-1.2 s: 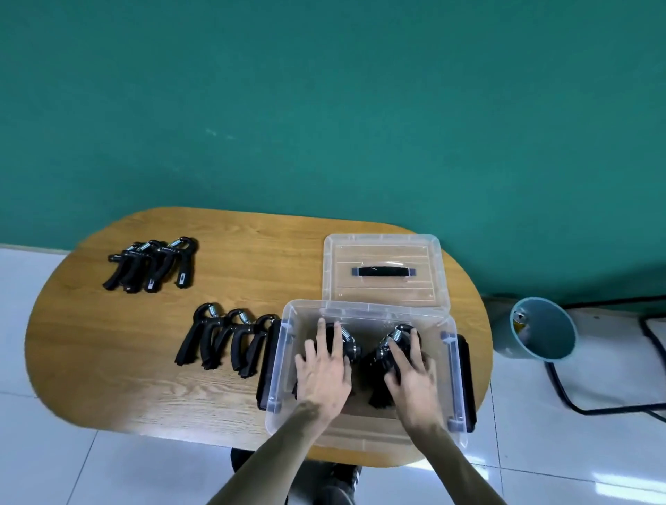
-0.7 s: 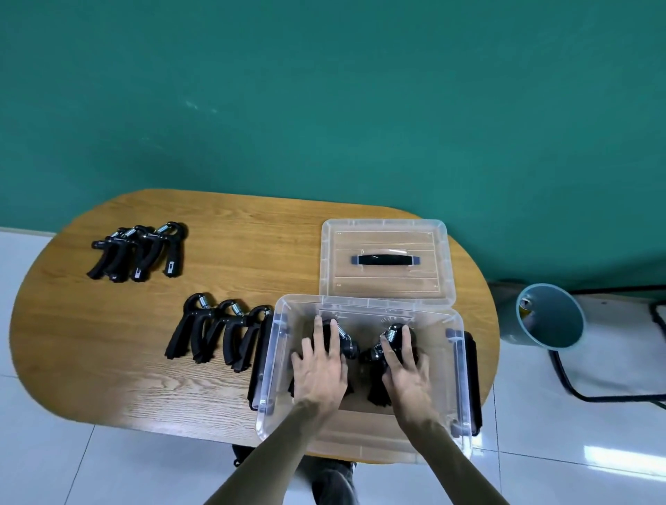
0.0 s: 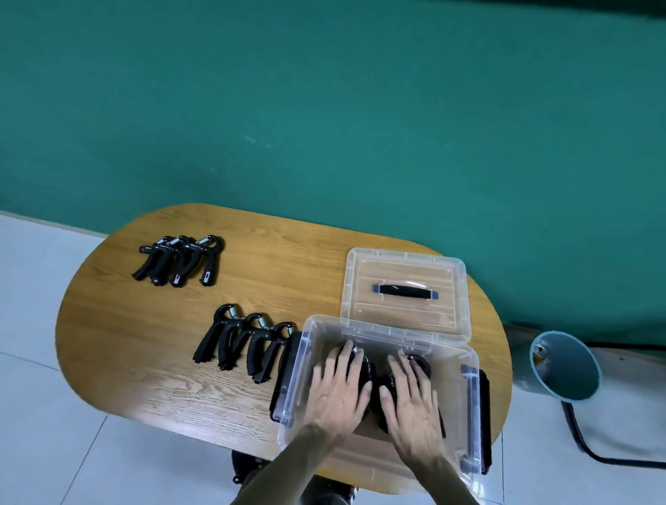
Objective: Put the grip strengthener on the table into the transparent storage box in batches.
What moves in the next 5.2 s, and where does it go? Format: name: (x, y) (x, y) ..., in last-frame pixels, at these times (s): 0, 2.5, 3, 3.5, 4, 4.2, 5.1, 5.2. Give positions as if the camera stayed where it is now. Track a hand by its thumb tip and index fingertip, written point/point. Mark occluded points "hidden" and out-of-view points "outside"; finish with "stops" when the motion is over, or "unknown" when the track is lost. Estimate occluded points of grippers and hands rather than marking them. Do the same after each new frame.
black grip strengthener: (200, 258) hidden (197, 263) (182, 274) (256, 276) (295, 295) (398, 389) (405, 390)
black grip strengthener: (220, 333) hidden hidden (228, 321) (302, 365) (342, 378) (472, 407) (474, 407)

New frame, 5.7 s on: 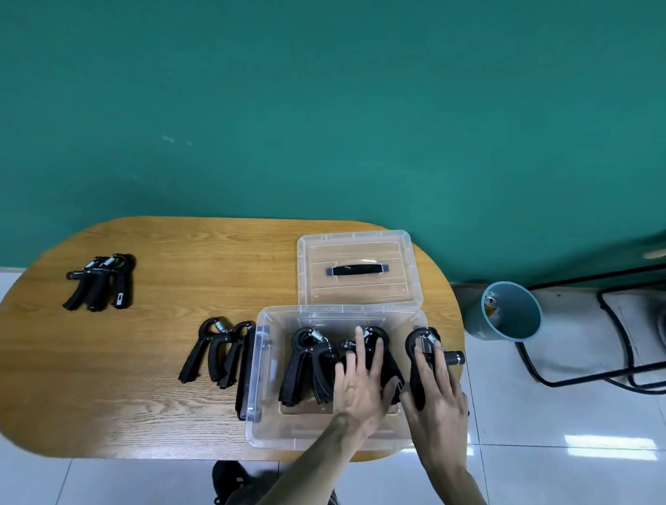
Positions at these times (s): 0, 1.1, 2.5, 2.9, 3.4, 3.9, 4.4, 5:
black grip strengthener: (428, 368) (302, 361) (310, 356) stops
black grip strengthener: (206, 348) (206, 348) (206, 346) (172, 346) (131, 346) (92, 346) (83, 347) (84, 335)
black grip strengthener: (111, 279) (111, 279) (111, 279) (111, 279) (111, 279) (109, 277) (113, 286) (139, 304)
left hand: (392, 376)/(375, 338) (232, 372)/(213, 341) (215, 351)/(201, 319) unknown
right hand: (407, 388)/(417, 351) (285, 376)/(294, 341) (202, 344)/(211, 330) unknown

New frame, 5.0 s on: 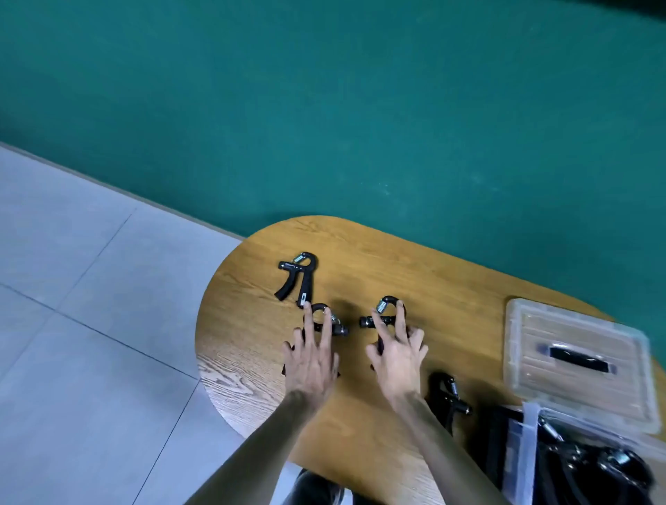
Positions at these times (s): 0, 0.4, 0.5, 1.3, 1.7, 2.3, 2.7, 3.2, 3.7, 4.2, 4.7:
black grip strengthener: (317, 337) (441, 383) (484, 403) (593, 490) (558, 472) (565, 468) (558, 468) (558, 468) (558, 468) (558, 468) hidden
black grip strengthener: (384, 330) (516, 399) (564, 426) outside (648, 504) outside outside stops
black grip strengthener: (444, 404) (444, 404) (444, 404) (444, 404) (444, 404) (444, 404) (444, 404) (444, 404) (452, 410) (442, 408) (410, 392)
left hand: (337, 348)/(322, 307) (470, 408)/(467, 354) (518, 433)/(518, 374) outside/(644, 468) (606, 503)/(605, 451) outside/(607, 449) outside/(587, 446) (488, 453)/(467, 411) (484, 443)/(470, 401) (453, 431)/(456, 396) (405, 405)/(429, 371)
right hand: (376, 347)/(376, 311) (499, 427)/(516, 381) (549, 452)/(568, 407) outside outside/(656, 483) outside/(665, 480) outside (659, 499)/(646, 463) (597, 456)/(600, 423) (585, 440)/(594, 416) (551, 394)/(562, 368)

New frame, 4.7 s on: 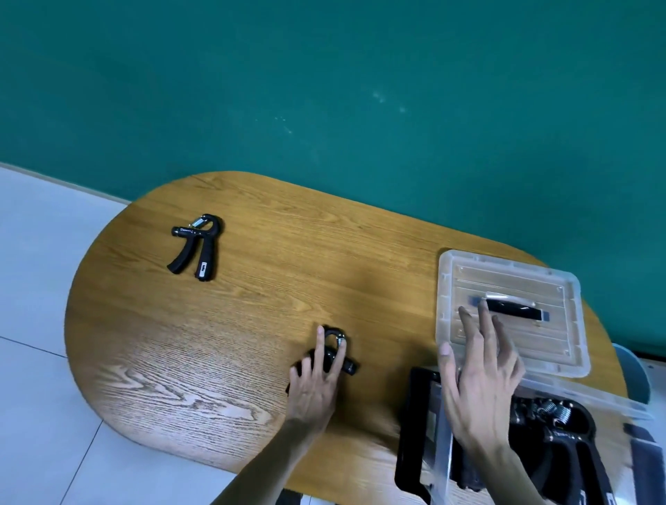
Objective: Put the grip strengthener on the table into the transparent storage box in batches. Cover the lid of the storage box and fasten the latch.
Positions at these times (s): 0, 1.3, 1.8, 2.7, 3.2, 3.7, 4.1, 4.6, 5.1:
black grip strengthener: (327, 364) (155, 317) (161, 319) (394, 401) (497, 432) (486, 427) (483, 421) (480, 427) (480, 427)
black grip strengthener: (199, 244) (201, 241) (260, 274) (490, 402) (627, 474) (575, 449) (565, 440) (567, 449) (567, 449)
left hand: (316, 380)/(339, 339) (165, 331)/(139, 287) (170, 328)/(141, 285) (432, 447)/(418, 380) (546, 495)/(545, 424) (509, 458)/(534, 406) (504, 455)/(535, 404) (582, 470)/(551, 403) (542, 330)/(512, 277)
right hand: (448, 344)/(463, 314) (170, 257)/(183, 220) unknown

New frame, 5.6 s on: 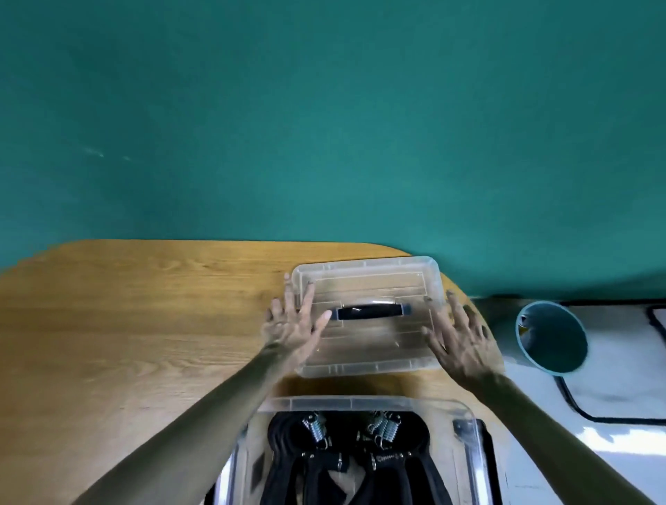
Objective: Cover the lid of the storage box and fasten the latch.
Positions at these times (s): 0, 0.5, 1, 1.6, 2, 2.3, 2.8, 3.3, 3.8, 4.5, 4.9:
transparent lid with black handle: (369, 311) (372, 316) (371, 312) (377, 299) (360, 333) (348, 426) (356, 482) (359, 491) (355, 497) (353, 503) outside
left hand: (329, 310)/(309, 275) (336, 307)/(317, 277) (340, 304)/(320, 272) (329, 310)/(295, 258) (292, 365)/(251, 295) (275, 484)/(241, 395) outside/(254, 452) outside/(262, 443) (305, 498)/(275, 428) (303, 497)/(272, 428) outside/(233, 453)
right hand: (433, 327)/(446, 295) (405, 321)/(410, 292) (406, 325)/(408, 299) (439, 329)/(438, 293) (436, 374)/(437, 327) (421, 493)/(420, 431) outside/(421, 483) outside/(430, 471) (419, 495)/(445, 431) (417, 498)/(442, 433) outside/(453, 445)

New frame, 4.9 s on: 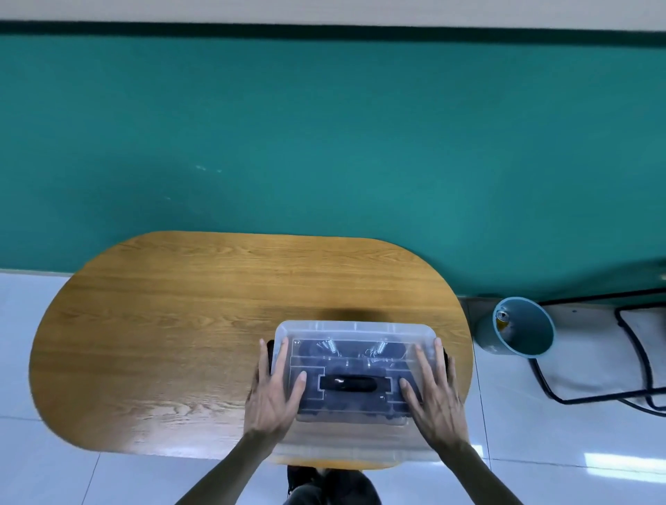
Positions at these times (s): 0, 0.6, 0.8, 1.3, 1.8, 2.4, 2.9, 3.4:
left hand: (305, 375)/(286, 337) (295, 371)/(286, 340) (290, 370)/(285, 344) (301, 374)/(288, 342) (315, 381)/(288, 343) (313, 379)/(296, 344) (312, 378)/(297, 343) (308, 390)/(296, 352)
right hand: (404, 381)/(417, 346) (408, 379)/(423, 347) (410, 377)/(426, 347) (415, 380)/(424, 352) (403, 382)/(417, 353) (394, 380)/(408, 352) (396, 380)/(430, 350) (409, 429)/(420, 393)

